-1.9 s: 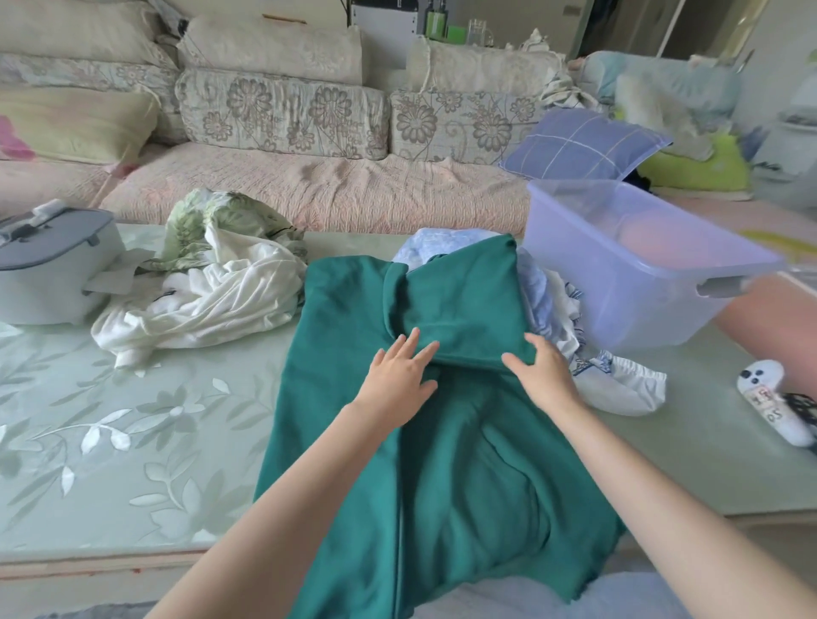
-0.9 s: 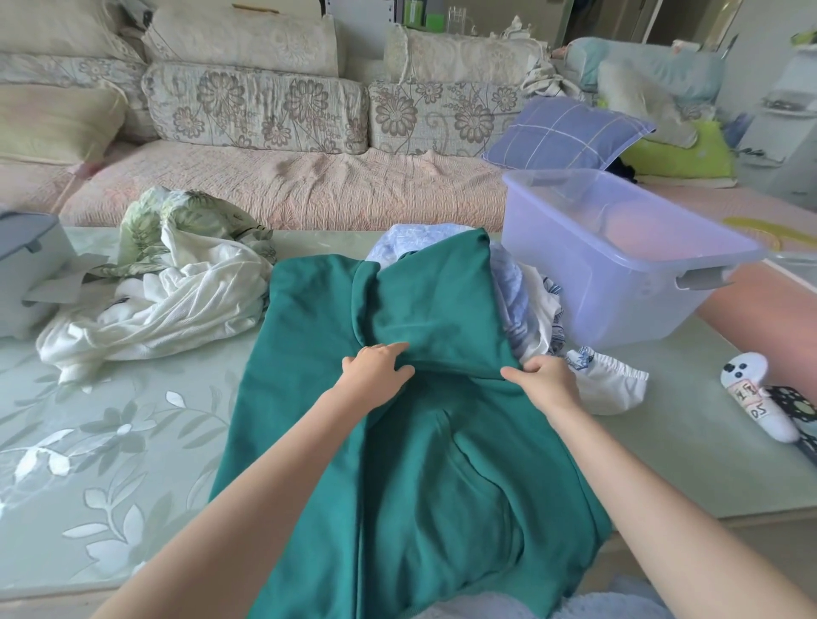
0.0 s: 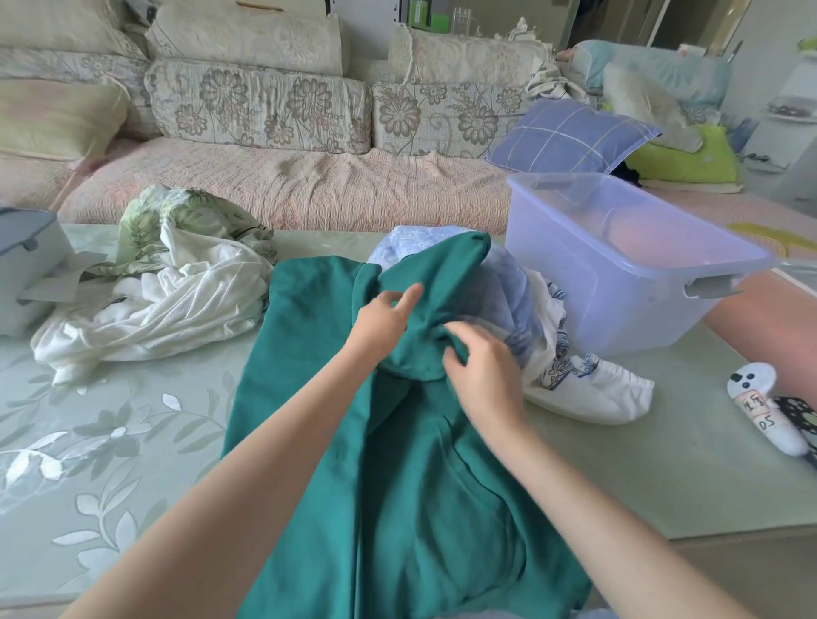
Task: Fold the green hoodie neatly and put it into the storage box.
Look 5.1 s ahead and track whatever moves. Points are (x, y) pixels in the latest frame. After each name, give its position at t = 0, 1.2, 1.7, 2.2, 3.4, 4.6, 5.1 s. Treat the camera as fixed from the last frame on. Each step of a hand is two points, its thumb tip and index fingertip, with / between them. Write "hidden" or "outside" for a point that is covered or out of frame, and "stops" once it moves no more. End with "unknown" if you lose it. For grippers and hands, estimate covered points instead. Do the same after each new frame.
green hoodie: (389, 434) (354, 403) (360, 407) (355, 384) (347, 403) (364, 403) (370, 395)
left hand: (427, 284)/(412, 304) (343, 245)/(343, 263) (337, 256)/(335, 259) (334, 261)/(341, 257) (336, 291)/(335, 294) (364, 289)/(350, 276) (382, 292)/(384, 279)
right hand: (449, 348)/(441, 325) (363, 405)/(345, 373) (370, 321)/(356, 321) (322, 248)/(327, 234) (321, 467)/(373, 445) (406, 393)/(426, 398) (437, 332)/(447, 348)

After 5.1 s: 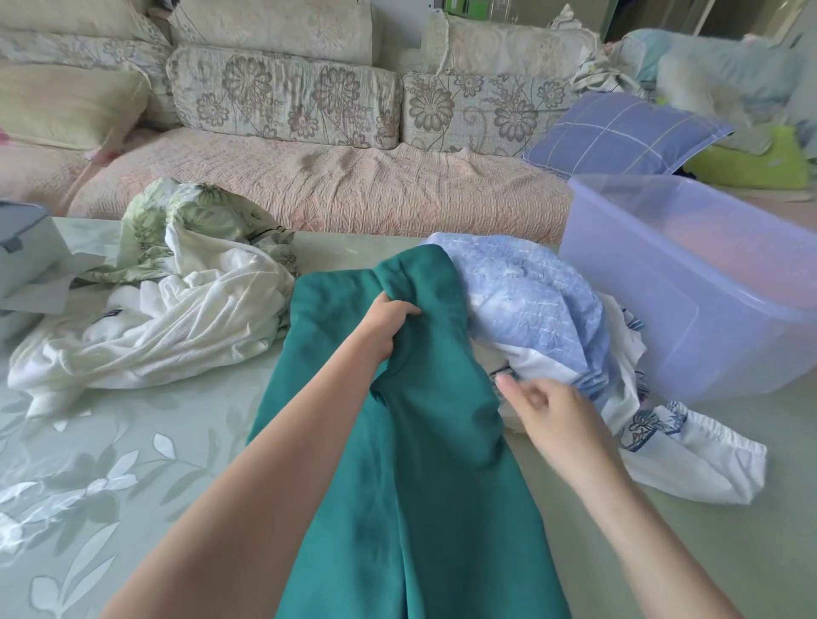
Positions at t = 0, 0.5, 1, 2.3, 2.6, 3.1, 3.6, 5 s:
green hoodie: (402, 440) (389, 445) (390, 448) (367, 451) (378, 452) (373, 454) (388, 445) (389, 468)
left hand: (420, 314)/(422, 298) (352, 319)/(355, 296) (316, 343)/(292, 339) (343, 363)/(338, 325) (366, 366)/(358, 333) (360, 367)/(367, 340) (356, 320)/(333, 278) (405, 394)/(410, 365)
right hand: (495, 376)/(504, 394) (386, 365)/(385, 334) (368, 365)/(387, 335) (342, 401)/(340, 374) (379, 433)/(407, 398) (386, 420)/(381, 399) (415, 326)/(420, 293) (437, 360)/(425, 338)

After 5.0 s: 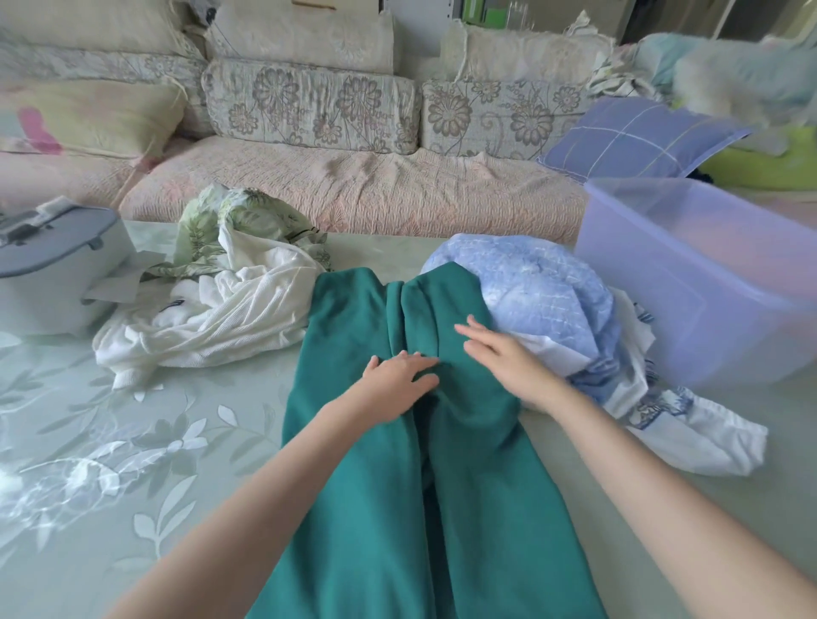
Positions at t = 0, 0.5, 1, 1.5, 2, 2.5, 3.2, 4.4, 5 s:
green hoodie: (421, 440) (433, 486) (430, 483) (430, 463) (421, 452) (428, 507) (423, 533) (413, 541) (413, 542)
left hand: (436, 375)/(439, 351) (446, 376)/(407, 358) (414, 364)/(404, 339) (481, 351)/(526, 345) (508, 358)/(491, 358) (426, 424)/(432, 398) (441, 614)/(391, 600) outside outside/(396, 611)
right hand: (464, 345)/(452, 327) (524, 482)/(562, 501) (524, 485)/(559, 521) (521, 452)/(545, 487) (516, 478)/(542, 496) (500, 523)/(528, 538) (478, 591)/(496, 604) (420, 574)/(446, 580) (457, 578)/(438, 575)

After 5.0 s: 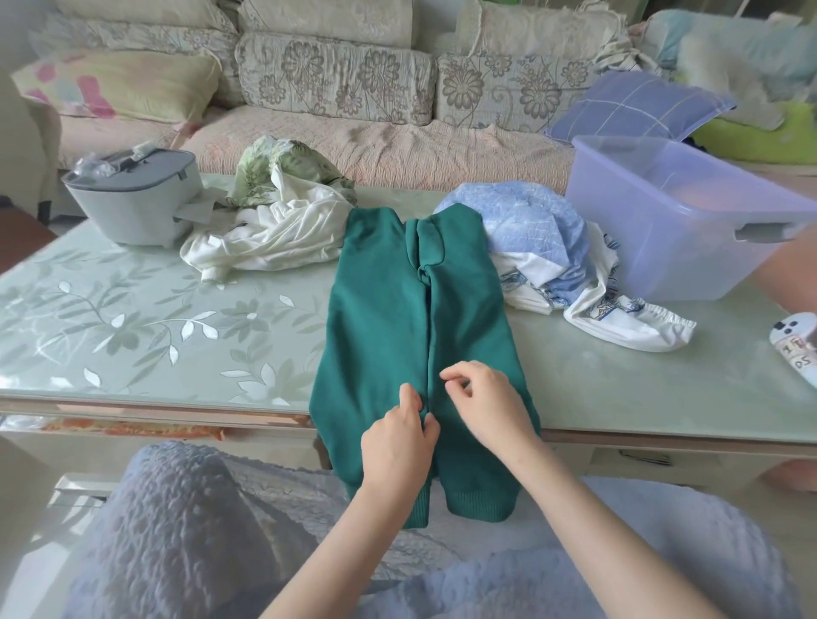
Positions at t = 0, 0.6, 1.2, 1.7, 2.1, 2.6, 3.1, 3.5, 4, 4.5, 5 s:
green hoodie: (424, 357) (426, 361) (427, 367) (428, 373) (428, 372) (423, 371) (421, 325) stops
left hand: (427, 403)/(412, 398) (410, 410)/(402, 393) (348, 407)/(329, 386) (365, 414)/(325, 400) (368, 431)/(372, 374) (345, 480)/(371, 454) (331, 362)/(316, 383) (348, 351)/(325, 337) (354, 338)/(335, 321) (339, 329)/(350, 337) (373, 334)/(372, 326)
right hand: (452, 379)/(440, 380) (522, 439)/(537, 426) (503, 427)/(518, 440) (491, 444)/(508, 433) (509, 426)/(485, 424) (510, 472)/(485, 453) (509, 369)/(540, 393) (521, 367)/(532, 352) (518, 369)/(522, 354) (526, 350)/(533, 333) (486, 332)/(484, 309)

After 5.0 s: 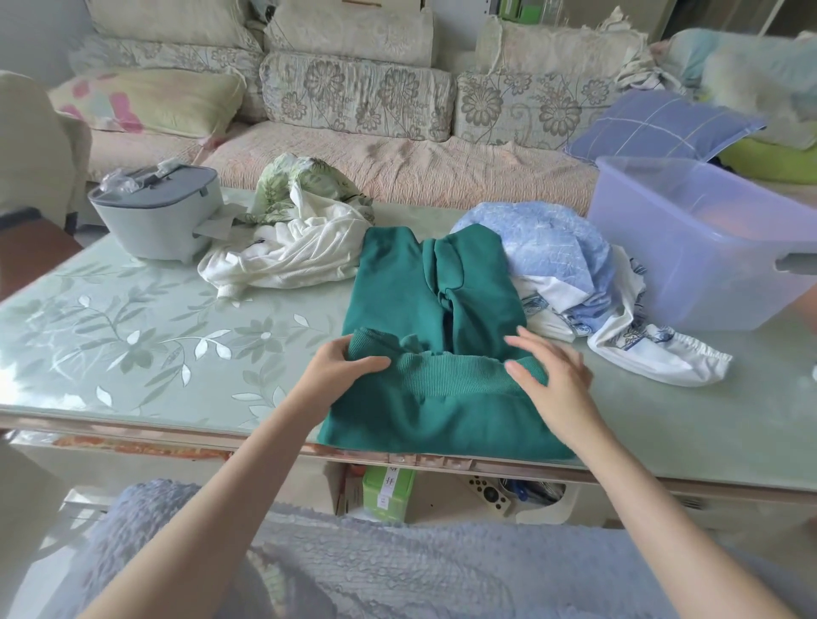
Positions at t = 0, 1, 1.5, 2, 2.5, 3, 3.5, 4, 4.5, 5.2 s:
green hoodie: (440, 347) (438, 344) (443, 346) (444, 345) (442, 344) (443, 344) (443, 345) (441, 346) (443, 347) (444, 311)
left hand: (389, 361)/(388, 353) (361, 351)/(356, 347) (404, 364)/(404, 342) (450, 368)/(446, 348) (446, 357)/(441, 342) (423, 399)/(444, 372) (361, 367)/(339, 363) (354, 365)/(337, 359) (324, 414)/(359, 356) (347, 325)/(355, 333)
right hand: (507, 363)/(505, 337) (440, 343)/(437, 351) (504, 369)/(499, 364) (483, 375)/(482, 376) (477, 362)/(445, 359) (496, 392)/(471, 372) (503, 388)/(533, 385) (535, 377)/(548, 386) (589, 435)/(524, 389) (551, 333)/(545, 325)

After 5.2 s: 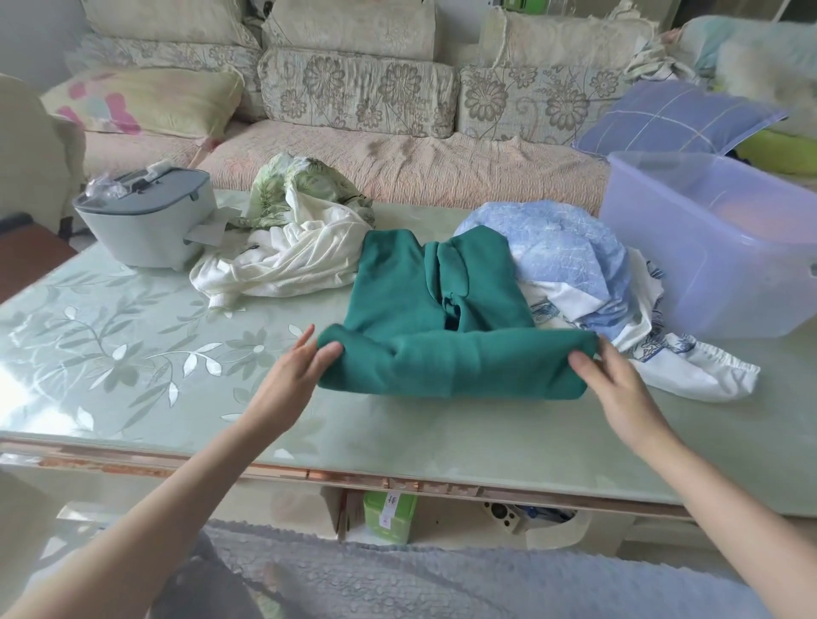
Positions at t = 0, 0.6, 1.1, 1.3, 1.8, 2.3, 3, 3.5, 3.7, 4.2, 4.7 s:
green hoodie: (447, 325) (444, 342) (441, 342) (442, 340) (461, 336) (437, 359) (434, 351) stops
left hand: (342, 341)/(351, 349) (345, 326)/(340, 308) (352, 442)/(363, 347) (340, 412)/(365, 344) (341, 326)/(347, 313) (331, 306)/(319, 336) (397, 351)/(392, 297) (405, 339)/(392, 292) (405, 367)/(392, 295) (350, 341)/(316, 305) (324, 372)/(305, 346)
right hand: (565, 351)/(557, 340) (541, 332)/(561, 345) (534, 450)/(527, 365) (525, 433)/(530, 368) (574, 327)/(567, 313) (519, 307)/(534, 335) (478, 342)/(477, 296) (490, 402)/(492, 314) (491, 410)/(486, 314) (511, 387)/(543, 308) (531, 395)/(555, 395)

